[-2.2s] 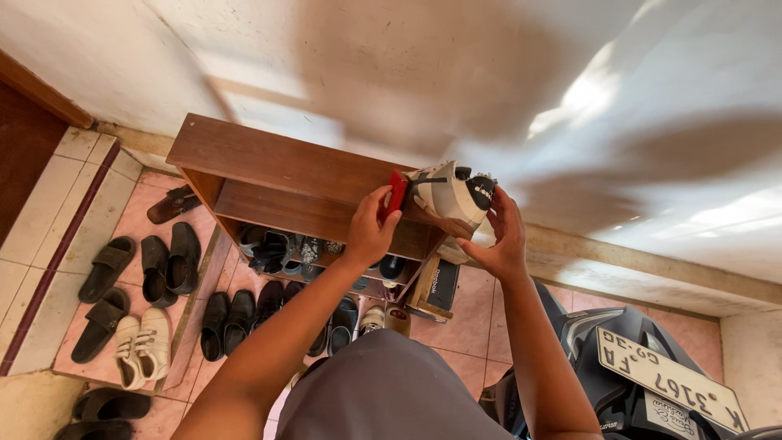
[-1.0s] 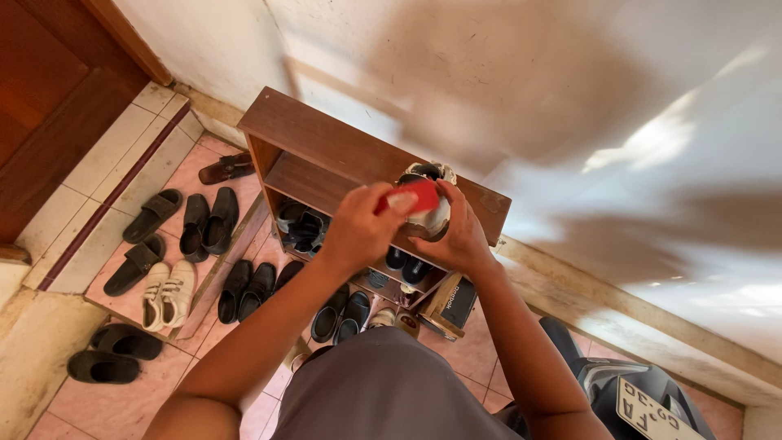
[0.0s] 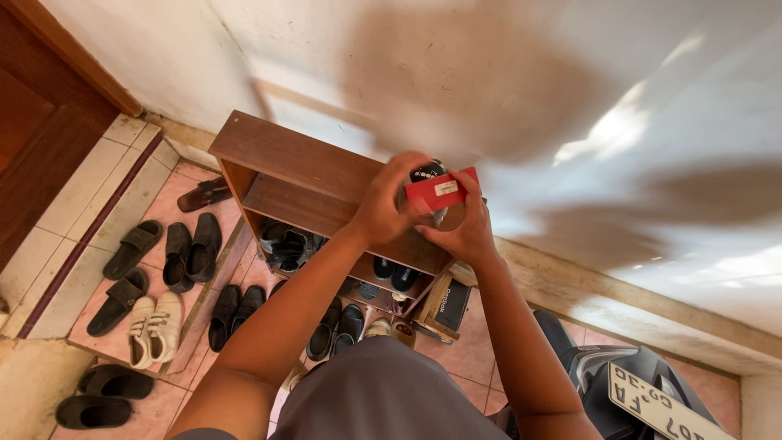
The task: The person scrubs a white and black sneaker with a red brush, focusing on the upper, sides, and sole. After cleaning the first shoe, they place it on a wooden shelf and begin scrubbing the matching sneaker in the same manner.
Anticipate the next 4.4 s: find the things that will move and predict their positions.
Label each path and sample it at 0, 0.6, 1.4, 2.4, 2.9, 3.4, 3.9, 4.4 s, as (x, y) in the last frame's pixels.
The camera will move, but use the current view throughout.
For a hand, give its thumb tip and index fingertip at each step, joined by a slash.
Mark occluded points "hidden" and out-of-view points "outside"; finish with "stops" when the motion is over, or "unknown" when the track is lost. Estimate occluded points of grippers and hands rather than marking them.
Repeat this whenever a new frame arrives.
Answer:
white and black sneaker: (428, 193) (434, 185) (419, 208) (411, 217) (401, 217) (403, 213) (417, 200) (427, 200)
red shoe brush: (442, 191) (459, 185) (450, 234) (445, 206) (432, 202) (446, 197) (437, 209) (463, 195)
left hand: (427, 203)/(427, 161) (430, 186)/(432, 152) (414, 252)/(409, 181) (405, 259)/(397, 191) (395, 258)/(384, 191) (393, 256)/(385, 189) (418, 238)/(404, 168) (428, 236)/(415, 167)
right hand: (422, 226)/(455, 171) (423, 221)/(475, 166) (452, 249)/(457, 211) (437, 228)/(454, 194) (429, 223)/(439, 190) (438, 212)/(450, 182) (434, 228)/(447, 199) (452, 213)/(467, 187)

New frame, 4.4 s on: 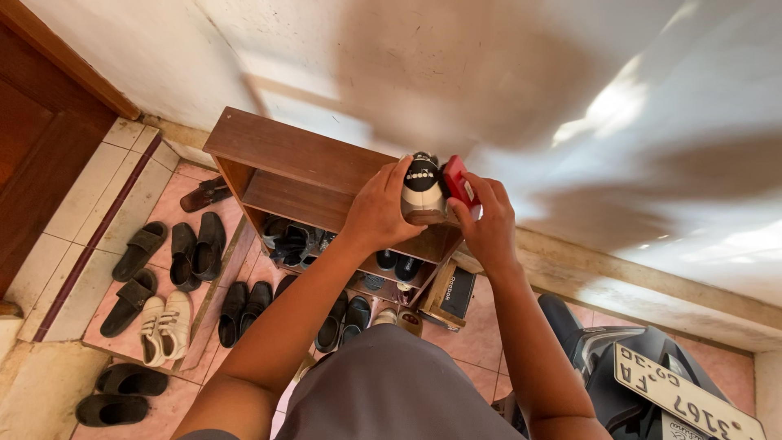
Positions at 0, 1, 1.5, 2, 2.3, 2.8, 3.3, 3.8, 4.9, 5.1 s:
white and black sneaker: (423, 188) (416, 184) (414, 178) (386, 177) (377, 179) (372, 176) (373, 178) (380, 185) (438, 181) (451, 188)
red shoe brush: (458, 182) (438, 196) (451, 175) (419, 191) (403, 191) (399, 191) (407, 190) (415, 179) (473, 171) (475, 170)
left hand: (425, 225)/(409, 156) (418, 223)/(399, 150) (420, 214)/(394, 143) (382, 215)/(350, 148) (369, 218)/(328, 158) (364, 215)/(323, 158) (367, 217)/(325, 158) (379, 225)/(352, 158) (434, 219)/(427, 147) (443, 224)/(442, 151)
right hand: (448, 201)/(462, 173) (439, 212)/(451, 189) (446, 193)/(459, 170) (419, 208)/(431, 181) (401, 212)/(410, 185) (398, 210)/(410, 184) (401, 207)/(413, 182) (414, 194)/(424, 170) (470, 183)/(482, 162) (474, 188)/(488, 165)

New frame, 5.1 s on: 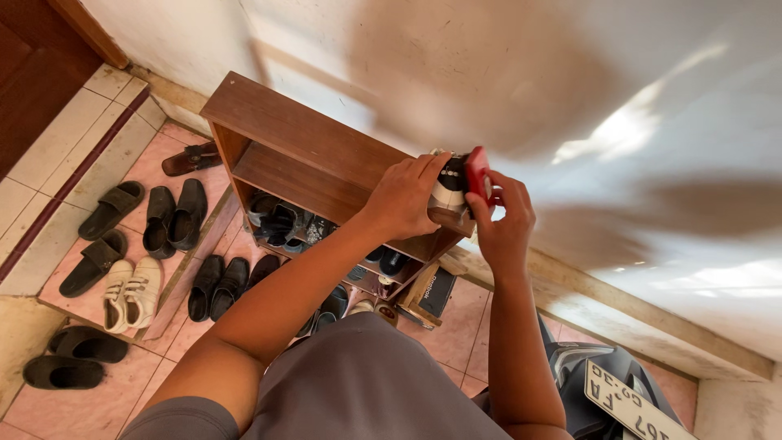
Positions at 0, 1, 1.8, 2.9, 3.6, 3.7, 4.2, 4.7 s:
white and black sneaker: (450, 192) (410, 166) (375, 193) (381, 195) (408, 196) (406, 195) (407, 195) (400, 188)
red shoe brush: (477, 177) (445, 193) (431, 197) (432, 191) (426, 209) (422, 209) (413, 196) (412, 185)
left hand: (436, 227)/(446, 153) (407, 209)/(391, 131) (361, 234)/(332, 168) (329, 198)/(341, 206) (383, 234)/(373, 193) (382, 236)/(369, 195) (384, 253)/(386, 211) (380, 235)/(386, 213)
right hand: (473, 195)/(490, 174) (442, 207)/(456, 188) (426, 203)/(439, 188) (424, 205)/(439, 184) (415, 221)/(432, 199) (415, 220)/(430, 198) (411, 211)/(415, 184) (416, 200)/(416, 176)

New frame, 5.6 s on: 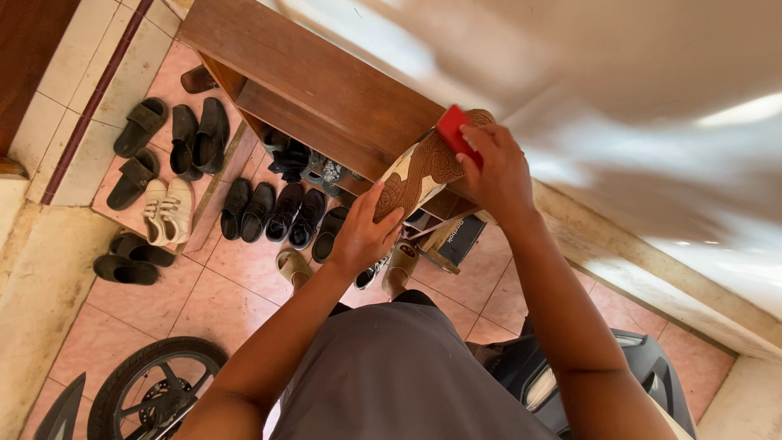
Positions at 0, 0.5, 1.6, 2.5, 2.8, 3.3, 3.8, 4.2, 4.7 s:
white and black sneaker: (426, 169) (429, 173) (421, 169) (417, 167) (411, 164) (412, 165) (413, 168) (412, 169) (416, 177)
red shoe brush: (459, 136) (483, 142) (488, 139) (468, 148) (468, 141) (477, 141) (456, 146) (451, 160) (452, 181)
left hand: (398, 228)/(401, 207) (392, 228)/(399, 209) (386, 227)/(373, 200) (389, 228)/(370, 197) (388, 227)/(367, 194) (390, 227)/(368, 194) (395, 226)/(372, 191) stops
right hand: (461, 158)/(464, 131) (480, 161)/(490, 135) (481, 157)/(495, 131) (469, 165)/(480, 138) (469, 159)/(480, 131) (469, 158)/(481, 132) (459, 160)/(470, 136) (451, 175)/(464, 150) (441, 200)/(458, 178)

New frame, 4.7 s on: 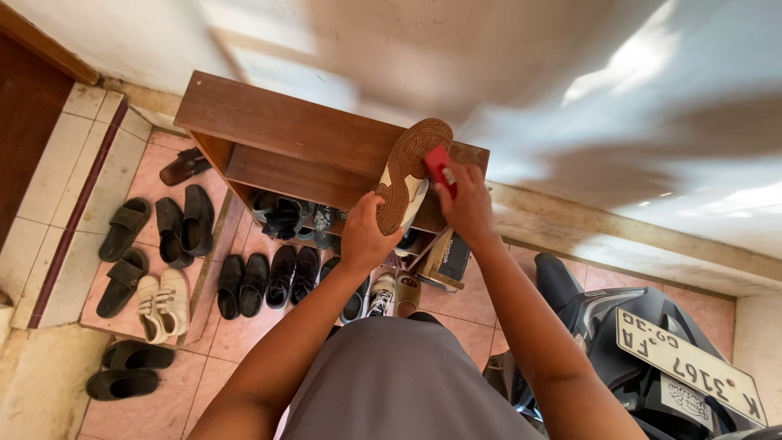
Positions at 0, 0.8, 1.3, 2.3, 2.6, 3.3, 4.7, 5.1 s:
white and black sneaker: (409, 175) (408, 177) (414, 177) (430, 178) (429, 181) (429, 181) (415, 178) (415, 178)
red shoe brush: (441, 170) (422, 176) (419, 182) (422, 180) (426, 175) (418, 183) (403, 188) (394, 193)
left hand: (399, 229)/(379, 199) (400, 230)/(379, 200) (403, 231)/(383, 201) (411, 231)/(402, 200) (409, 234)/(404, 205) (410, 230)/(397, 201) (400, 223)/(372, 190) (401, 222)/(373, 190)
right hand: (436, 188)/(445, 166) (426, 189)/(432, 167) (423, 197)/(426, 175) (430, 193)/(433, 171) (433, 187)/(437, 167) (426, 193)/(430, 172) (404, 206)/(403, 183) (396, 212)/(396, 191)

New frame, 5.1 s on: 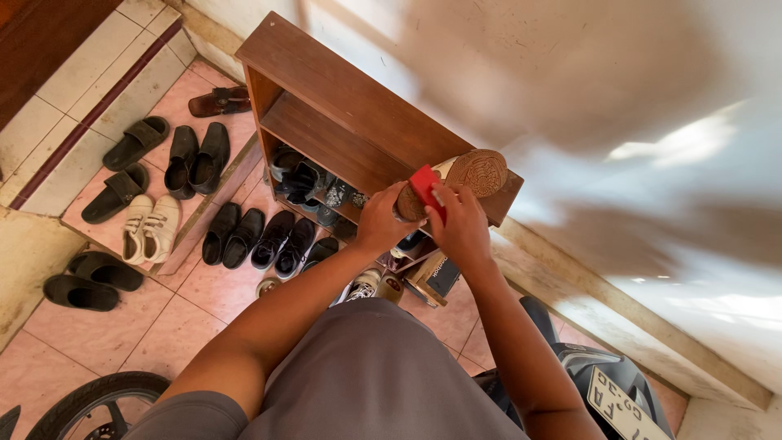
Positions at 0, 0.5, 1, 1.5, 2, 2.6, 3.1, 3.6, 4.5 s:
white and black sneaker: (451, 185) (449, 180) (445, 174) (444, 175) (452, 175) (437, 180) (432, 183) (426, 196) (437, 193)
red shoe brush: (429, 192) (419, 201) (436, 191) (445, 192) (437, 200) (443, 192) (445, 183) (506, 160) (531, 148)
left hand: (423, 222)/(406, 183) (424, 215)/(407, 178) (422, 205)/(399, 178) (421, 210)/(396, 177) (428, 212)/(401, 178) (407, 195)/(395, 194) (393, 193)/(389, 196) (378, 203)/(383, 208) (376, 206)/(395, 207)
right hand: (424, 210)/(431, 190) (421, 214)/(428, 192) (436, 206)/(444, 185) (441, 207)/(450, 187) (438, 218)/(447, 196) (444, 209)/(452, 189) (449, 201)/(457, 181) (500, 172)/(514, 154) (521, 161)/(538, 142)

